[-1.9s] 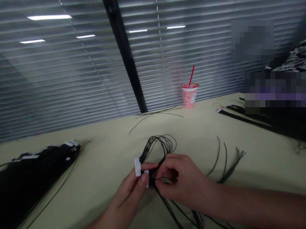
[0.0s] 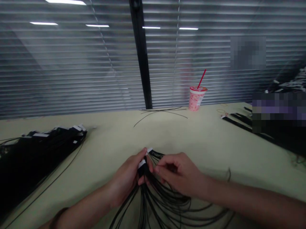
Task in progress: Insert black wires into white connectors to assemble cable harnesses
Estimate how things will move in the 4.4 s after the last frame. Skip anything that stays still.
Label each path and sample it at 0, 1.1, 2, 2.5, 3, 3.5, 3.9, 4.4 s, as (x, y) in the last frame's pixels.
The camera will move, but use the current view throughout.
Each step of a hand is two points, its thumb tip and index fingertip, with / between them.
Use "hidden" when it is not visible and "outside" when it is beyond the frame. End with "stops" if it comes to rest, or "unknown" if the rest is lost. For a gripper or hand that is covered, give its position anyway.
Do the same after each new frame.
black wire harness with white connectors: (147, 174) (147, 175) (147, 179) (156, 160) (147, 159) (137, 157) (145, 169) (143, 162)
left hand: (148, 149)/(155, 170) (148, 151)/(155, 173) (152, 153)/(156, 179) (150, 155)/(152, 170) unknown
right hand: (160, 169)/(159, 177) (162, 173)/(166, 178) (164, 174)/(164, 180) (156, 169)/(156, 174) unknown

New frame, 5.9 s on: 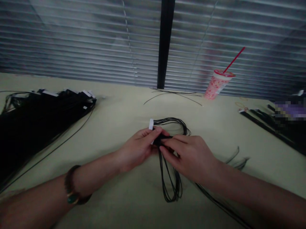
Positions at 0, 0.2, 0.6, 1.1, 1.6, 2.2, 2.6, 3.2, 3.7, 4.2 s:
black wire harness with white connectors: (160, 141) (160, 141) (161, 143) (170, 138) hidden (232, 119) (241, 141) (235, 138) (237, 151) (199, 113)
left hand: (162, 128)/(169, 133) (161, 130)/(169, 135) (164, 131)/(171, 139) (169, 122)/(176, 133) (215, 73)/(218, 99) (229, 83)/(239, 116) (238, 84)/(271, 139) (226, 90)/(262, 142) (234, 104)/(258, 159) (213, 81)/(220, 116)
right hand: (164, 147)/(163, 145) (168, 149)/(168, 151) (177, 156)/(169, 152) (222, 149)/(210, 147) unknown

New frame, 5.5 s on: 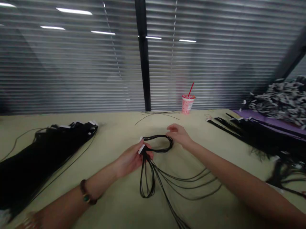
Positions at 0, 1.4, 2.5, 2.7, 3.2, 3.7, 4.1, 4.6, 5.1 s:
black wire harness with white connectors: (146, 151) (144, 149) (143, 166) (143, 166) (144, 167) (144, 167) (144, 169) (145, 163) (146, 156)
left hand: (146, 140)/(151, 147) (143, 143)/(149, 147) (146, 149)/(148, 168) (146, 149)/(148, 167) (147, 148)/(148, 167) (148, 149)/(150, 168) (148, 151)/(151, 171) (146, 147)/(151, 160) (146, 148)/(152, 151)
right hand: (168, 133)/(169, 130) (161, 152)/(154, 151) (155, 165)/(155, 171) (156, 163)/(158, 170) (157, 163)/(160, 169) (158, 163)/(160, 170) (157, 163)/(159, 170) (159, 150)/(161, 147) (169, 135)/(170, 134)

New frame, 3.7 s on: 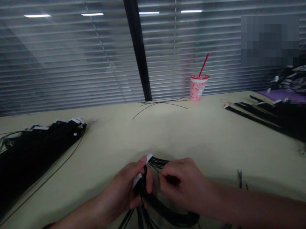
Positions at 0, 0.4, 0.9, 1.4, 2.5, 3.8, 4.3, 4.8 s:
black wire harness with white connectors: (142, 188) (143, 193) (145, 178) (146, 167) (152, 171) (147, 178) (145, 180) (142, 179)
left hand: (148, 158)/(152, 191) (148, 161)/(153, 196) (145, 154)/(152, 177) (145, 156)/(153, 160) (150, 161)/(157, 163) (149, 159)/(158, 171) (146, 152)/(153, 179) (146, 151)/(152, 180)
right hand: (164, 178)/(168, 189) (162, 179)/(166, 189) (165, 156)/(167, 149) (178, 135)/(179, 132) (162, 180)/(159, 182) (205, 102)/(194, 98) (175, 178)/(178, 187) (173, 181)/(177, 188)

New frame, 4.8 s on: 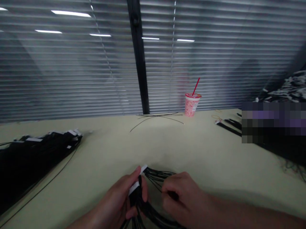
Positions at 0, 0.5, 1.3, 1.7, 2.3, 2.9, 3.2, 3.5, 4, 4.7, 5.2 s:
black wire harness with white connectors: (138, 197) (139, 197) (139, 198) (138, 199) (139, 200) (139, 200) (139, 200) (139, 199) (140, 205) (144, 209) (143, 206)
left hand: (143, 166)/(148, 197) (142, 167)/(146, 196) (143, 168)/(147, 197) (144, 170)/(148, 200) (144, 170)/(147, 202) (145, 170)/(148, 200) (145, 171)/(148, 202) (144, 170)/(148, 202) (145, 173)/(149, 207) (148, 177)/(154, 213) (148, 175)/(153, 210)
right hand: (169, 199)/(173, 207) (167, 196)/(172, 203) (169, 198)/(173, 204) (169, 197)/(173, 203) (170, 200)/(174, 204) (169, 197)/(173, 203) (168, 194)/(172, 201) (168, 191)/(168, 199) (164, 197)/(166, 204) (161, 189)/(159, 204) (159, 189)/(156, 205)

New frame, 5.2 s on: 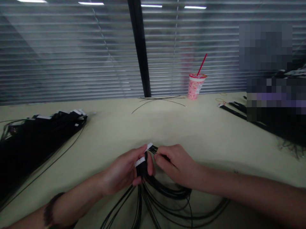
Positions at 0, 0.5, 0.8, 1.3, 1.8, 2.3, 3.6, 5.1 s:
black wire harness with white connectors: (143, 170) (145, 168) (145, 159) (143, 154) (146, 152) (147, 153) (149, 154) (152, 160)
left hand: (147, 148)/(151, 174) (148, 146)/(152, 166) (144, 139)/(152, 155) (139, 139)/(151, 148) (140, 138)/(153, 145) (143, 145)/(155, 146) (145, 148)/(157, 144) (149, 155)/(160, 153)
right hand: (158, 159)/(155, 171) (157, 155)/(156, 162) (166, 141)/(164, 135) (167, 135)/(171, 135) (157, 160)/(152, 167) (160, 160)/(152, 157) (160, 167)/(152, 163) (159, 167)/(157, 174)

